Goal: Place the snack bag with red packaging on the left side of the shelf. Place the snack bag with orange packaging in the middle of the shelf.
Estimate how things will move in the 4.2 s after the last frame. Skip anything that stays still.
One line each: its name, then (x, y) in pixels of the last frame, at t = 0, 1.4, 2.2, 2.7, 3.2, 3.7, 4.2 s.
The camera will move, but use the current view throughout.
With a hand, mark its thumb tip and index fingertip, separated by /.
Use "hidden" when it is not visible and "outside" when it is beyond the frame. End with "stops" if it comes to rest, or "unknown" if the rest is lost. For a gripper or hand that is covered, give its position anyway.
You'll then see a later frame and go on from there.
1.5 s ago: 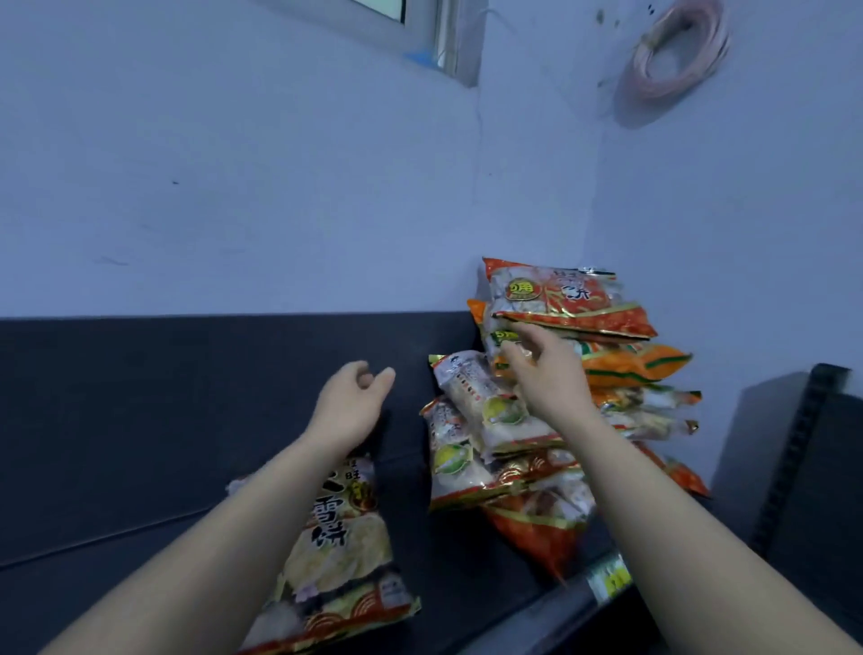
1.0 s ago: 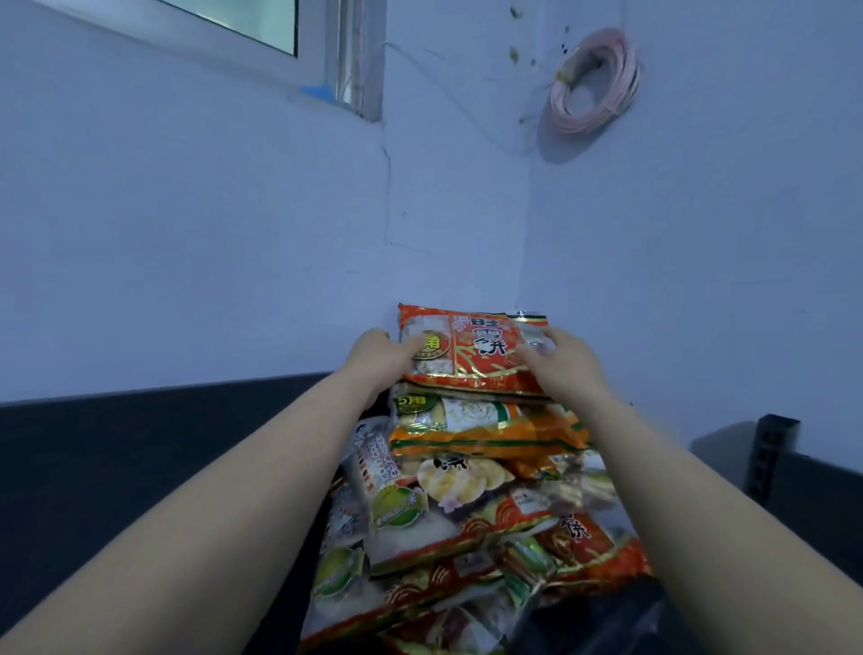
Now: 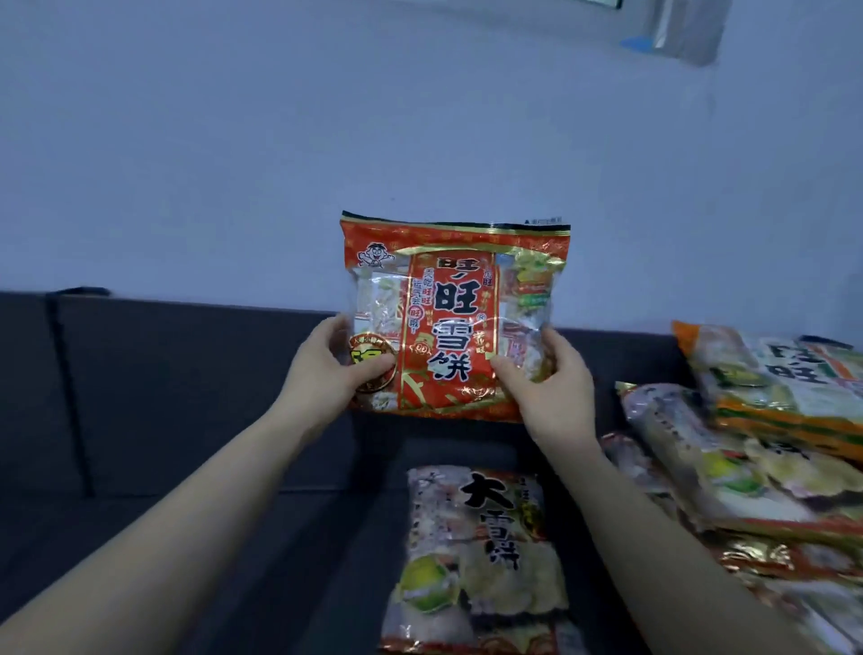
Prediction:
red rice cracker bag: (454, 317) (197, 451) (157, 447) (129, 451) stops
orange rice cracker bag: (782, 381) (782, 381) (782, 381) (782, 381) (750, 392) (760, 358) (467, 389)
left hand: (394, 357)/(367, 321) (54, 542)/(39, 513) (37, 479)/(5, 438) (382, 417)/(375, 381) (693, 366)/(654, 378) (709, 370)/(671, 357) (444, 425)/(411, 384)
right hand: (494, 352)/(536, 324) (185, 527)/(231, 492) (200, 494)/(241, 457) (516, 424)/(538, 401) (835, 382)/outside outside (566, 422)/(578, 396)

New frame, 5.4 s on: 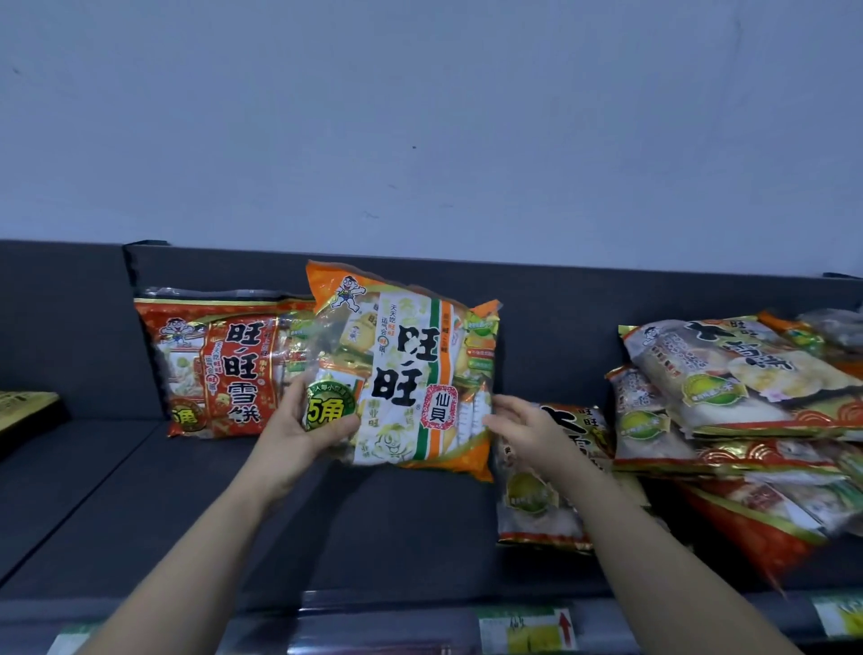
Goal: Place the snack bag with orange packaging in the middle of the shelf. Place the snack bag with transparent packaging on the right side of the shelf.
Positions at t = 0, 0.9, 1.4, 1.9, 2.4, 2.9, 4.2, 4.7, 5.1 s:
orange rice cracker bag: (402, 374) (412, 384) (411, 384) (382, 374) stops
transparent snow cracker bag: (742, 375) (742, 375) (742, 375) (742, 375) (718, 376) (734, 335) (575, 458) (719, 360) (719, 360)
orange rice cracker bag: (825, 331) (825, 331) (825, 331) (825, 331) (825, 331) (825, 331) (825, 331) outside outside
left hand: (356, 427)/(338, 370) (368, 412)/(347, 390) (359, 402)/(323, 375) (484, 349)/(465, 320) (691, 354)/(638, 364) (715, 335)/(699, 331) (569, 396)/(524, 365) outside/(851, 343) outside/(829, 328)
right hand: (481, 421)/(481, 407) (475, 409)/(482, 382) (475, 398)/(485, 366) (595, 342)/(604, 311) (830, 354)/(854, 347) (835, 330)/(856, 322) (757, 363)/(749, 357) outside outside

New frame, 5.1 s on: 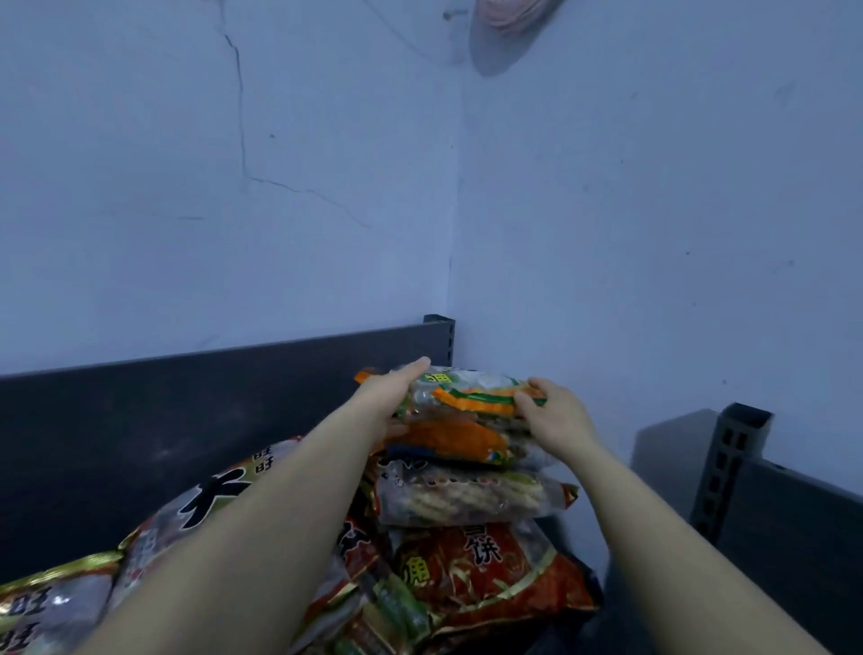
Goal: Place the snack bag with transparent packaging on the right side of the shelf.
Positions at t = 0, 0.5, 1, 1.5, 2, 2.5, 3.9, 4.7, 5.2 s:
orange rice cracker bag: (458, 392) (457, 384) (426, 370) (366, 365) (249, 381) outside outside outside outside
left hand: (436, 356)/(406, 384) (429, 387)/(434, 390) (362, 359)/(370, 363) (291, 352)/(300, 352) (106, 390)/(123, 371) outside unknown
right hand: (519, 390)/(525, 382) (513, 392)/(505, 411) (505, 374)/(524, 368) (467, 360)/(457, 384) (324, 376)/(327, 413) outside outside outside (118, 620)/(215, 525)

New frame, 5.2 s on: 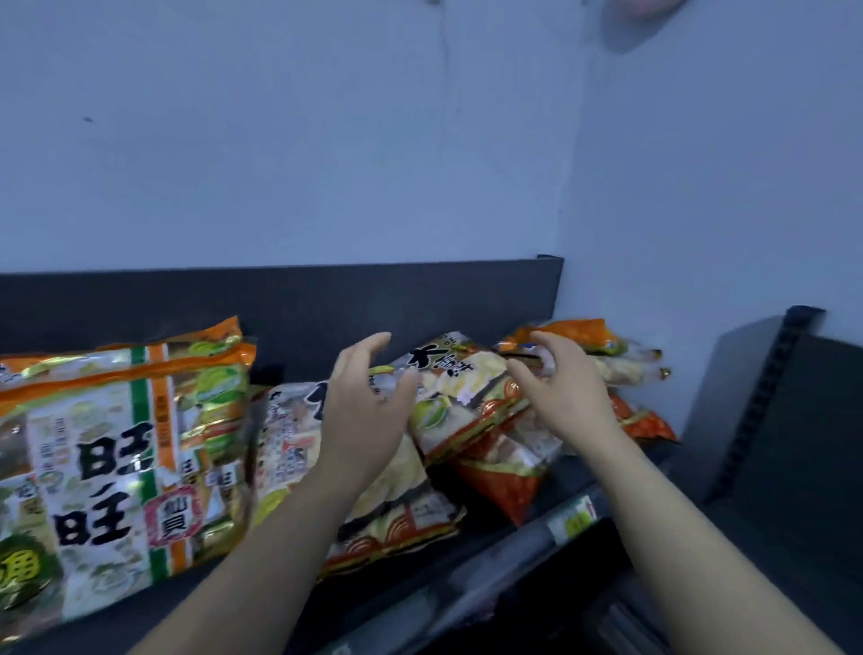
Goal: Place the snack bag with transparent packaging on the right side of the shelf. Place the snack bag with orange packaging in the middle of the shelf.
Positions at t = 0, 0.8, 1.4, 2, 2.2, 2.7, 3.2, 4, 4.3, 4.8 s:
orange rice cracker bag: (573, 336) (593, 339) (592, 332) (550, 291) (518, 285) (325, 285) (95, 378) (184, 501) (184, 500) (98, 545)
left hand: (410, 369)/(393, 335) (600, 301)/(570, 317) (585, 298)/(587, 303) (531, 262)/(528, 276) (496, 259)/(498, 279) (155, 292)/(230, 290) (0, 440)/outside (72, 534)/(25, 500) (66, 544)/outside (187, 493)/(128, 431)
right hand: (509, 358)/(529, 331) (650, 326)/(651, 317) (662, 320)/(663, 315) (624, 277)/(621, 283) (600, 264)/(601, 262) (428, 280)/(434, 274) (235, 358)/(315, 331) (237, 522)/(267, 486) (240, 521)/(283, 447) (302, 474)/(326, 419)

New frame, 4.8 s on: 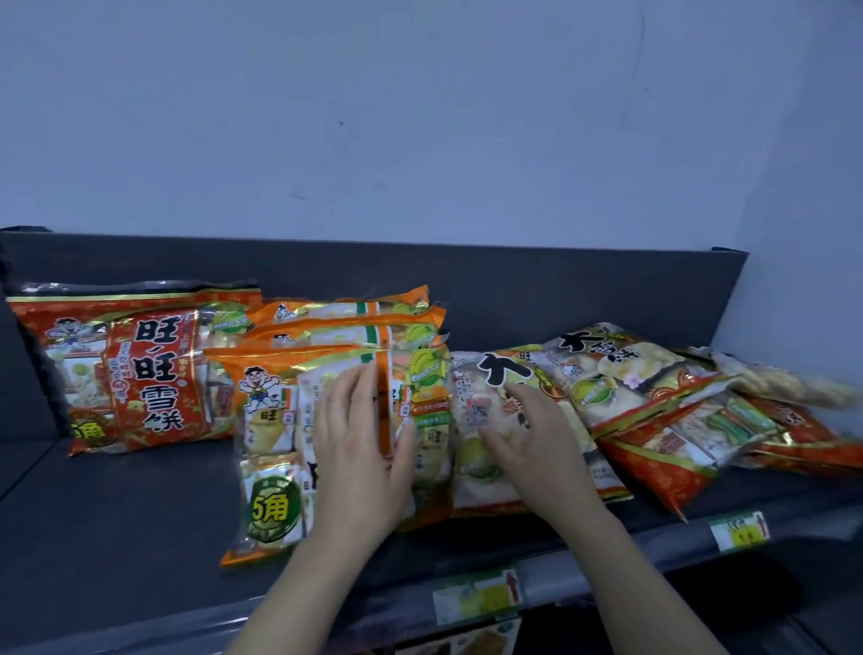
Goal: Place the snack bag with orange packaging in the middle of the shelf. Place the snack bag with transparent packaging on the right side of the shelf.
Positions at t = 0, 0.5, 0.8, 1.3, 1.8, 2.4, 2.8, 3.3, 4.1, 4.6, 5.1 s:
orange rice cracker bag: (330, 446) (384, 430) stops
transparent snow cracker bag: (782, 381) (782, 381) (782, 381) (769, 376) (760, 307) (645, 368) (637, 365) (633, 425) (574, 366) (552, 367) (499, 370)
left hand: (411, 417)/(372, 363) (659, 361)/(631, 321) (767, 326)/(720, 322) (754, 352)/(728, 332) (775, 288)/(759, 262) (673, 358)/(614, 384) (640, 373)/(605, 334) (623, 365)/(555, 338) (590, 347)/(520, 320) (588, 346)/(552, 341) (767, 328)/(724, 315)
right hand: (481, 425)/(500, 384) (751, 377)/(763, 355) outside outside outside (761, 327)/(766, 319) (779, 334)/(781, 349) (720, 363)/(723, 367) (733, 350)/(722, 337) (655, 352)/(649, 325) (801, 354)/(806, 344)

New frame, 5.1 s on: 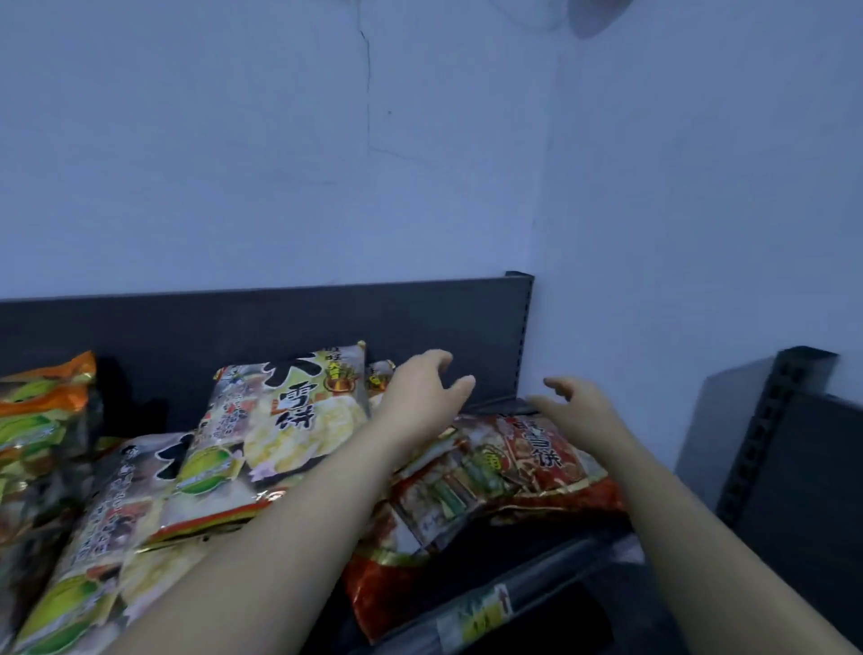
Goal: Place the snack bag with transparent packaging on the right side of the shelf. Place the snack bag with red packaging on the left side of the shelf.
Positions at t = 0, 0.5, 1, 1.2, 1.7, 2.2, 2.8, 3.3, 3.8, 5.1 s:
red rice cracker bag: (546, 466) (570, 463) (588, 471) (594, 476) (611, 361) (389, 285) hidden outside outside outside
left hand: (471, 372)/(447, 357) (545, 433)/(498, 432) (572, 433)/(530, 428) (565, 431)/(534, 425) (573, 348)/(546, 349) (349, 278)/(288, 257) unknown
right hand: (525, 392)/(543, 377) (586, 451)/(601, 447) (609, 454)/(634, 455) (624, 473)/(641, 482) (638, 361)/(661, 337) (452, 292)/(503, 239) outside outside outside outside

